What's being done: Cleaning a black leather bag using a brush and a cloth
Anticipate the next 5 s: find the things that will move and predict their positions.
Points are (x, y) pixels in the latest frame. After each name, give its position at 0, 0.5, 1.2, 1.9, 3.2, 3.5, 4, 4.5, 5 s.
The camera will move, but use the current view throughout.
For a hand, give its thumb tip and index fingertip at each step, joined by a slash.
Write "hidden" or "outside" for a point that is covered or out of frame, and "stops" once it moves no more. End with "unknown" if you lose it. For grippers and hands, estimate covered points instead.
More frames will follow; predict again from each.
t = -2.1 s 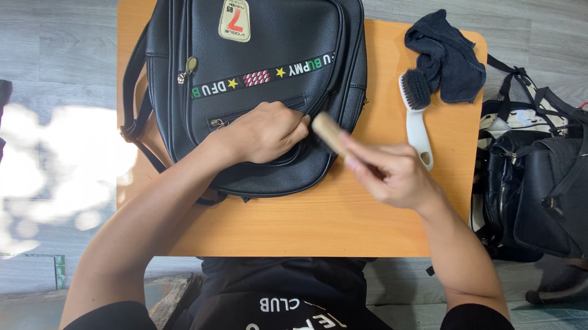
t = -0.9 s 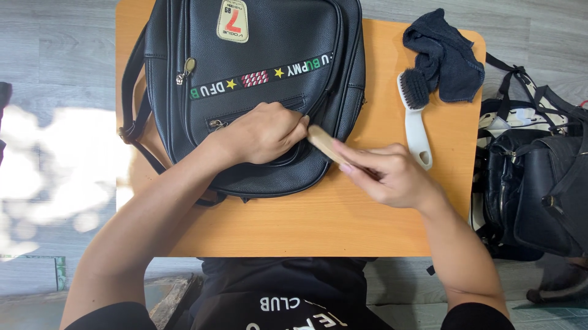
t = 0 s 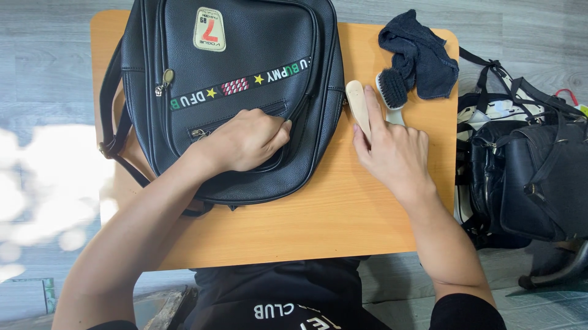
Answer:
wooden brush: (360, 112) (372, 108) (412, 81) (409, 88) (412, 88) (409, 87) stops
right hand: (358, 132)/(368, 87) (367, 125)/(371, 85) (415, 93)/(415, 74) (408, 104)/(406, 82) (416, 97)/(413, 79) (413, 99)/(411, 79) (407, 104)/(406, 84) (407, 105)/(406, 87) (405, 108)/(405, 90)

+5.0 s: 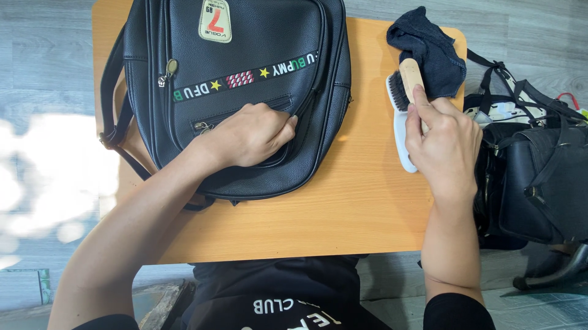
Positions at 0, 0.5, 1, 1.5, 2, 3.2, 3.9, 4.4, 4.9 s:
wooden brush: (414, 89) (413, 92) (413, 90) (406, 84) (399, 72) (393, 73) (395, 84) (394, 87) (396, 89)
white and grey brush: (401, 121) (401, 121) (401, 121) (401, 121) (391, 102) (392, 100) (395, 111) (399, 118) (404, 129)
right hand: (413, 107)/(413, 89) (413, 112)/(410, 92) (412, 108)/(410, 91) (404, 95)/(407, 76) (384, 101)/(404, 67) (380, 100)/(405, 72) (378, 106)/(405, 87) (383, 111)/(407, 92) (380, 113)/(408, 96)

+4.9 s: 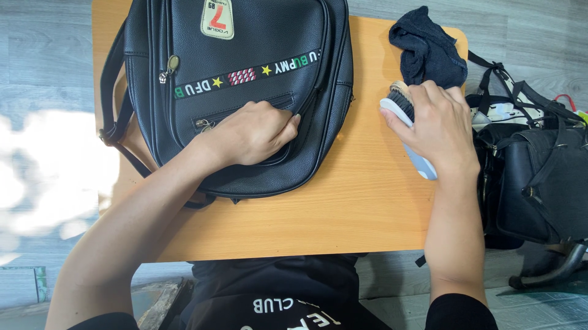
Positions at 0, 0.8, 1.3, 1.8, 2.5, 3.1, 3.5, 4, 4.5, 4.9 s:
wooden brush: (401, 89) (404, 115) stops
dark navy cloth: (428, 49) (428, 49) (441, 50) (349, 116) (305, 176) (308, 161) (316, 144) (324, 130) (322, 137) (301, 171)
left hand: (294, 118)/(273, 142) (300, 122)/(273, 136) (298, 124)/(276, 136) (296, 120)/(273, 139) (298, 118)/(274, 141) (297, 118)/(272, 141) (298, 118)/(273, 142) (298, 145)/(278, 141) (279, 165)/(271, 148) (272, 156)/(267, 152)
right hand: (382, 113)/(410, 95) (417, 76)/(436, 61) (463, 52)/(479, 44) (380, 113)/(399, 89) (315, 177)/(306, 172) (320, 155)/(302, 157) (317, 149)/(300, 151) (334, 129)/(317, 123) (308, 156)/(314, 128) (285, 191)/(280, 181)

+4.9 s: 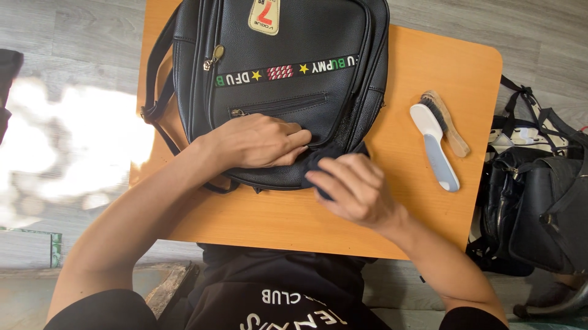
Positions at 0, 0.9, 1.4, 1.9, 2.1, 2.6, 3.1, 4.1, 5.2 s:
black leather backpack: (279, 82) (293, 71) stops
dark navy cloth: (333, 167) (344, 150) (351, 145) (350, 147) (350, 148) (338, 147) (337, 148) (348, 149) (330, 153)
left hand: (303, 150)/(297, 145) (342, 124)/(333, 126) (347, 121)/(335, 126) (344, 125)/(336, 126) (312, 148)/(306, 123) (305, 129)/(296, 127) stops
right hand: (313, 185)/(310, 174) (330, 166)/(330, 154) (337, 162)/(330, 155) (341, 161)/(334, 155) (341, 164)/(331, 158) (314, 170)/(306, 171) (311, 172)/(308, 173) (336, 174)/(339, 178) (314, 192)/(313, 191)

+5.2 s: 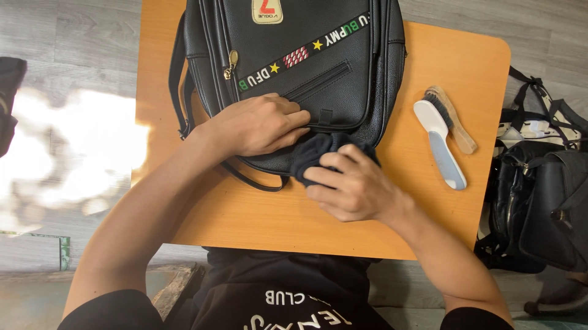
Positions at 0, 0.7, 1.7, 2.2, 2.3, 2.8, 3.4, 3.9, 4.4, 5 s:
black leather backpack: (294, 72) (294, 72) (294, 71) (294, 68) (294, 67) (292, 68) (297, 62) (271, 77) (260, 69) (256, 69)
wooden brush: (451, 119) (451, 119) (451, 119) (451, 119) (451, 119) (451, 119) (451, 119) (451, 119) (451, 119) (443, 106)
dark navy cloth: (329, 154) (332, 158) (332, 152) (333, 149) (333, 149) (335, 148) (359, 156) outside (478, 65) (485, 70)
left hand: (305, 131)/(295, 131) (306, 133)/(295, 131) (308, 129)/(296, 133) (308, 128)/(296, 132) (308, 127)/(296, 133) (307, 123)/(295, 132) (311, 133)/(302, 131) (250, 155)/(239, 145) (307, 163)/(275, 145) (315, 116)/(296, 127)
right hand: (313, 194)/(312, 193) (304, 190)/(302, 190) (315, 179)/(314, 179) (311, 182)/(308, 184) (317, 173)/(311, 174) (309, 177)/(309, 182) (381, 155)/(395, 155) outside (458, 58)/(477, 50) (437, 98)/(460, 120)

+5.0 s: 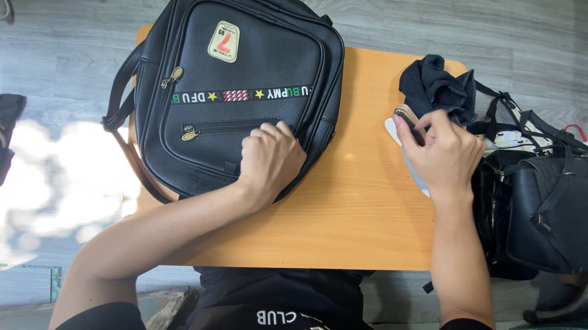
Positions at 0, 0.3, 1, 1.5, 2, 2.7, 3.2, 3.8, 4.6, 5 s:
black leather backpack: (238, 97) (238, 97) (256, 128) (245, 90) (240, 88) stops
wooden brush: (411, 121) (409, 117) (409, 119) (405, 116) (410, 122) (407, 124) (401, 115) (404, 135) stops
white and grey brush: (406, 156) (406, 156) (406, 156) (406, 156) (406, 155) (430, 134) (434, 139) (425, 142) (361, 151) (348, 132)
left hand: (294, 136)/(278, 147) (301, 131)/(282, 139) (293, 185)/(283, 181) (276, 149)/(261, 147) (280, 149)/(262, 136) stops
right hand: (402, 115)/(424, 133) (402, 117)/(417, 134) (401, 117)/(419, 133) (421, 114)/(428, 142) (402, 163)/(424, 169) (415, 139)/(408, 141) (417, 143)/(407, 142) (403, 149)/(398, 141) (357, 166)/(366, 134) (352, 144)/(352, 122)

